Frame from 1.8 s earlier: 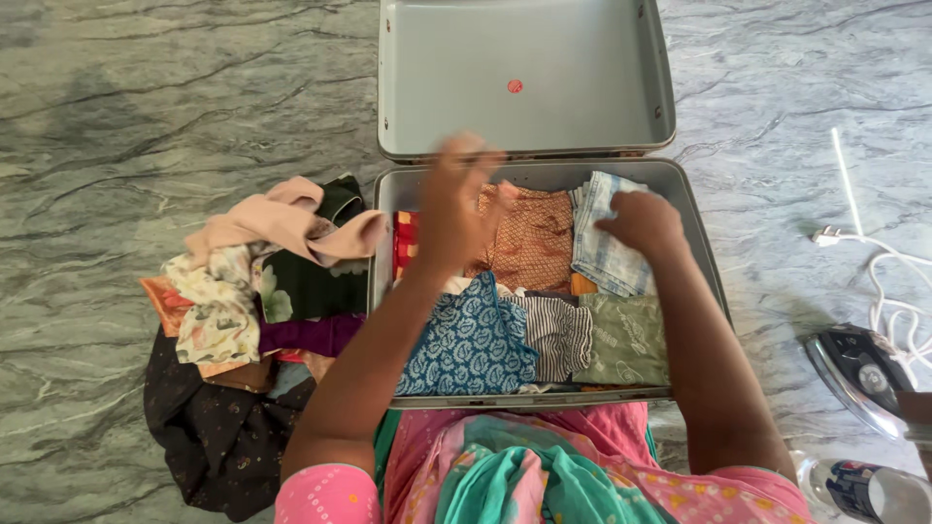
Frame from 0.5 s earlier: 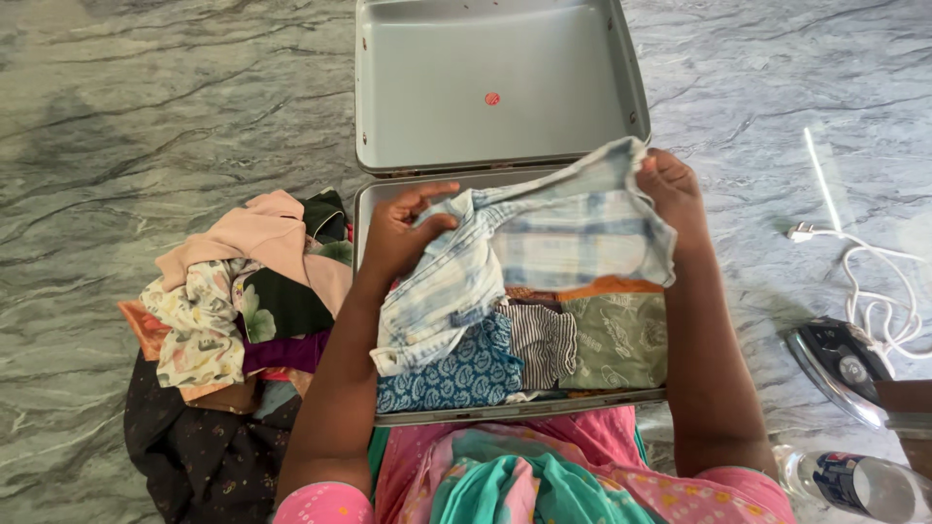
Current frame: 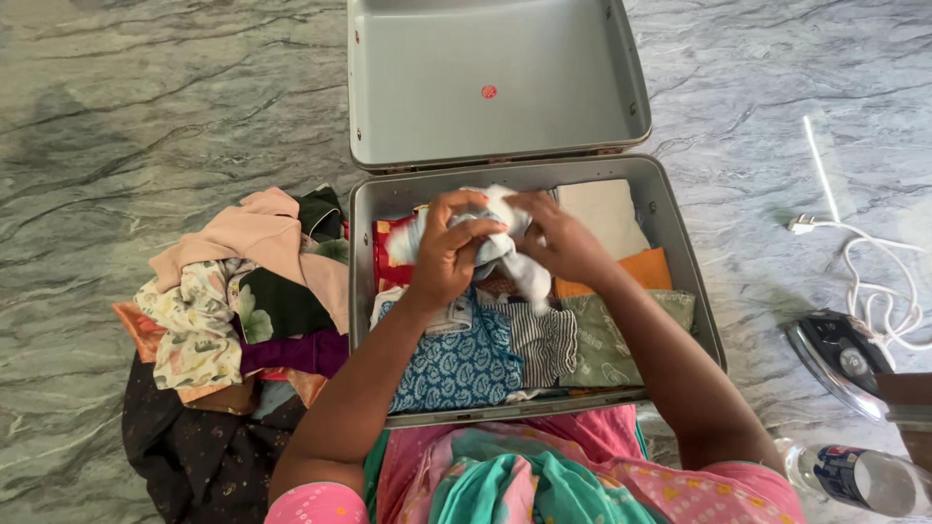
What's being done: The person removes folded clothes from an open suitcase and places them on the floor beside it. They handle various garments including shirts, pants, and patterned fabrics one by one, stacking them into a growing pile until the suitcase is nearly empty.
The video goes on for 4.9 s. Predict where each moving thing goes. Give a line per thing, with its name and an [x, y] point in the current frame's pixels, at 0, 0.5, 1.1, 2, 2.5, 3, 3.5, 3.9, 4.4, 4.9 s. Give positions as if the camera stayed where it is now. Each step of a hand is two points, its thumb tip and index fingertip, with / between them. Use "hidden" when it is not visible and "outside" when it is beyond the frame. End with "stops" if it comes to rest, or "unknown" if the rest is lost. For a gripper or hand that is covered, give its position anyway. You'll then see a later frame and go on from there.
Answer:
light blue plaid shirt: [492, 240] [525, 234] [514, 239] [542, 216] [480, 209] [189, 225] [217, 273] stops
orange patterned blouse: [542, 207] [542, 207] [542, 207] [542, 207] [542, 207] [542, 207] [500, 240] [505, 246] [502, 236] [586, 177]
left hand: [479, 235]/[497, 229] [427, 202]/[435, 188] [490, 242]/[491, 219] [449, 203]/[421, 177] [436, 208]/[437, 178] [211, 230]/[151, 209] [492, 273]/[479, 241] [475, 272]/[481, 256] [493, 245]/[471, 189] [454, 221]/[452, 204]
right hand: [518, 240]/[522, 208] [581, 194]/[571, 196] [545, 228]/[544, 213] [637, 165]/[630, 161] [581, 186]/[570, 190] [553, 187]/[549, 189] [524, 256]/[528, 233] [526, 279]/[523, 237] [538, 230]/[527, 220] [645, 171]/[618, 146]

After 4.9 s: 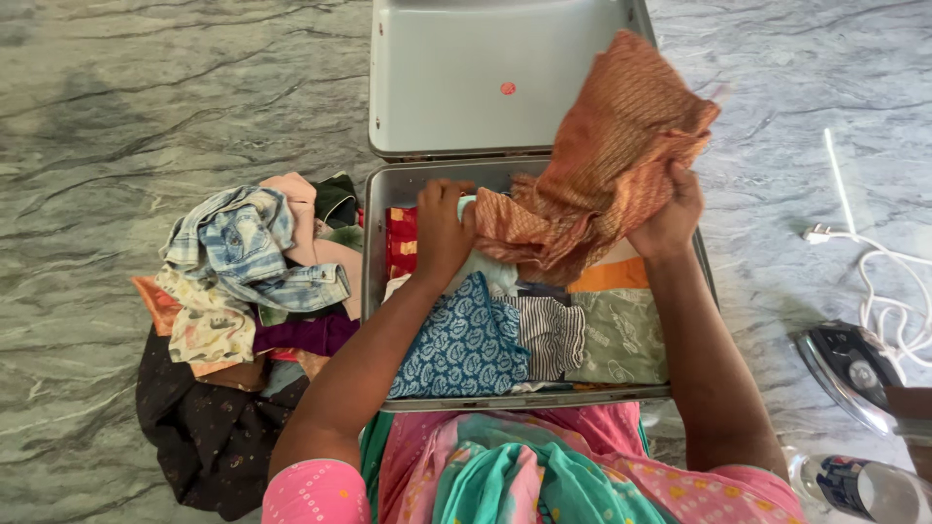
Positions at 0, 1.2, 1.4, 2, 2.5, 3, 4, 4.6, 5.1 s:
orange patterned blouse: [612, 167] [525, 232] [516, 223] [186, 220] [216, 251] stops
mint green garment: [488, 269] [488, 269] [488, 269] [488, 269] [488, 269] [488, 269] [479, 238] [504, 223] [533, 158]
left hand: [477, 207]/[476, 190] [514, 256]/[512, 244] [479, 212]/[468, 239] [252, 241]/[229, 241] [505, 265]/[503, 240] [489, 271]/[494, 227] [465, 232]/[462, 227] [508, 212]/[498, 197] [407, 167]/[426, 166]
right hand: [671, 165]/[645, 139] [579, 205]/[561, 211] [589, 187]/[570, 195] [540, 219]/[539, 212] [540, 256]/[547, 224] [546, 256]/[553, 225] [546, 251]/[549, 227] [529, 237]/[528, 202] [664, 159]/[654, 155]

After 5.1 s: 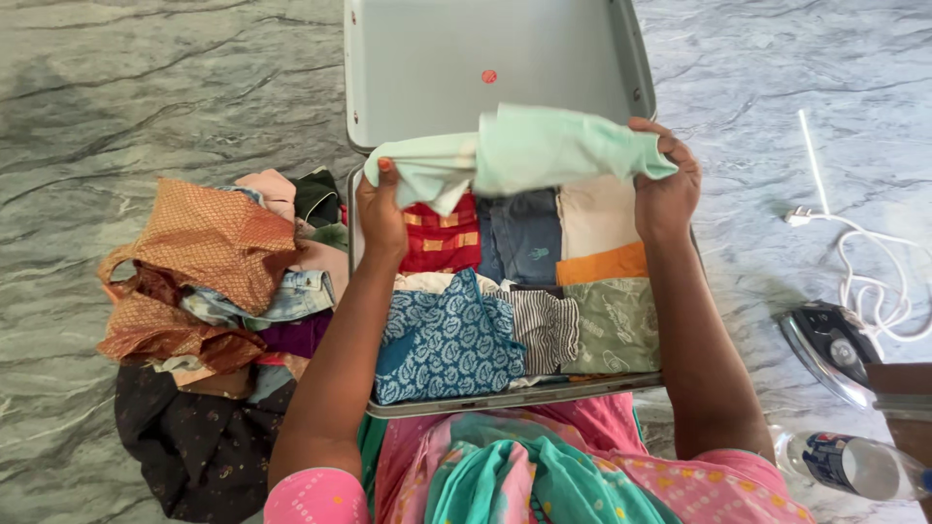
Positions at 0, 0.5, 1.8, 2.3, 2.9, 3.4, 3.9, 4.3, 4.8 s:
mint green garment: [517, 153] [483, 202] [540, 217] [290, 124] [128, 306] stops
red and gold checked blouse: [440, 236] [440, 236] [440, 236] [440, 236] [440, 236] [426, 231] [433, 232] [444, 235] [495, 219]
left hand: [386, 166]/[406, 164] [455, 201]/[470, 206] [518, 253]/[521, 232] [252, 185]/[256, 155] [462, 203]/[473, 195] [424, 225]/[411, 197] [415, 217]/[412, 213] [487, 217]/[499, 188] [495, 235]/[491, 205]
right hand: [650, 149]/[640, 146] [533, 233]/[526, 191] [573, 185]/[561, 169] [540, 232]/[541, 208] [505, 257]/[508, 232] [513, 262]/[516, 236] [514, 261]/[518, 237] [503, 275]/[495, 213] [544, 199]/[548, 174]

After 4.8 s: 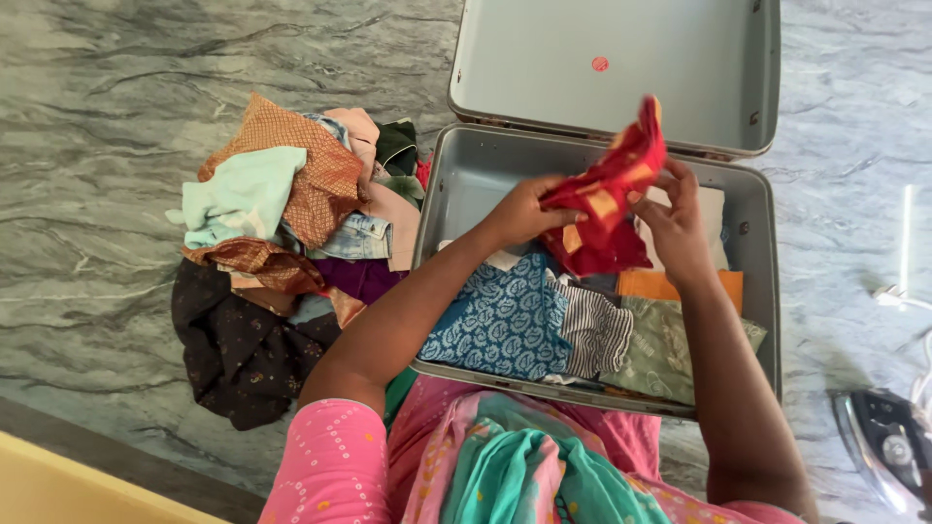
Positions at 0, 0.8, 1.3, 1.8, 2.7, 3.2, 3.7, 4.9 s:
red and gold checked blouse: [604, 201] [576, 215] [581, 216] [599, 147] [547, 188] [335, 169] [366, 188] [366, 188]
blue denim shorts: [645, 216] [645, 216] [645, 216] [645, 216] [645, 216] [645, 216] [627, 230] [764, 153]
left hand: [579, 222]/[581, 192] [582, 225]/[582, 220] [576, 224]/[573, 222] [491, 135]/[500, 125] [516, 170]/[504, 158] [316, 208]/[329, 201] [594, 219]/[589, 194] [486, 66]/[484, 30]
right hand: [642, 197]/[651, 173] [582, 244]/[586, 227] [590, 235]/[589, 232] [732, 181]/[705, 178] [661, 186]/[652, 182] [630, 194]/[626, 194] [597, 234]/[598, 216] [759, 167]/[765, 151]

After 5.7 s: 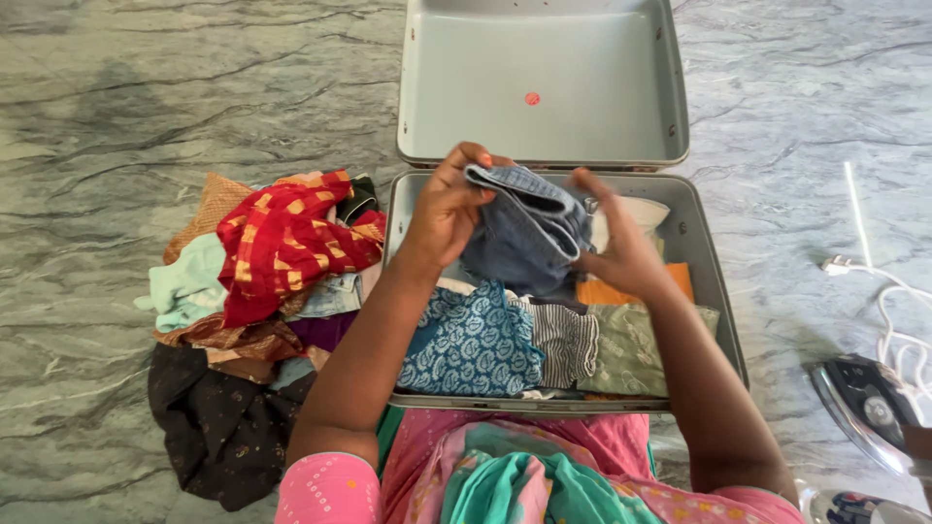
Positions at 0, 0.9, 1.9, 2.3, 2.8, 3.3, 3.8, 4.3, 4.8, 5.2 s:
blue denim shorts: [527, 226] [248, 135] [207, 316] stops
frayed denim shorts: hidden [537, 245] [577, 239] [547, 248] [222, 193] [238, 248] stops
cream garment: [633, 218] [633, 218] [633, 218] [633, 218] [633, 218] [599, 240] [624, 218] [546, 226] [574, 166] [520, 245]
left hand: [486, 189]/[482, 157] [205, 193]/[229, 162] [549, 276]/[513, 190] [509, 214]/[520, 222] [329, 185]/[334, 192] [552, 255]/[537, 216] [535, 289]/[531, 256] [531, 248]/[489, 183] [485, 190]/[471, 177] [489, 271]/[497, 264]
right hand: [573, 249]/[584, 184] [614, 198]/[613, 189] [632, 193]/[615, 181] [619, 190]/[628, 180] [602, 205]/[611, 196] [606, 232]/[629, 230] [592, 236]/[611, 243] [566, 229]/[554, 231] [670, 182]/[663, 168] [591, 255]/[591, 225]

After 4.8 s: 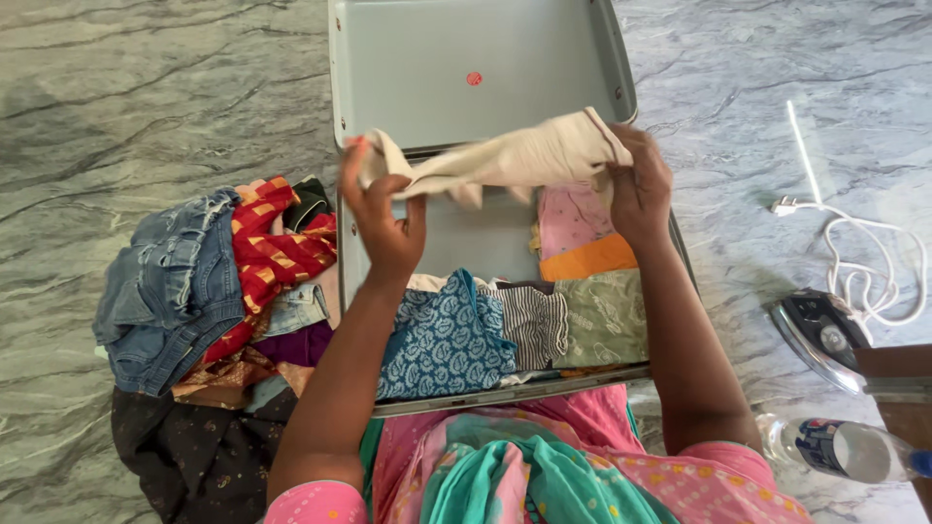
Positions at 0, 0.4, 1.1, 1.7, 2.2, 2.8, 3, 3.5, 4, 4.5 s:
cream garment: [502, 157] [475, 236] [491, 244] [121, 230] [192, 272] stops
small pink shorts: [574, 218] [574, 218] [574, 218] [574, 218] [574, 218] [556, 218] [555, 215] [529, 214] [513, 205] [506, 190]
left hand: [427, 186]/[410, 174] [449, 265]/[457, 256] [475, 246]/[468, 235] [255, 230]/[265, 223] [506, 219]/[505, 204] [502, 257]/[495, 235] [503, 258]/[497, 235] [509, 255]/[501, 228] [521, 265]/[516, 223] [466, 202]/[476, 207]
right hand: [612, 155]/[604, 141] [550, 236]/[546, 205] [509, 213]/[508, 189] [508, 209]/[511, 192] [532, 215]/[537, 202] [544, 239]/[560, 209] [541, 241]/[566, 212] [549, 198]/[549, 203] [546, 202]/[548, 202] [558, 176]/[561, 174]

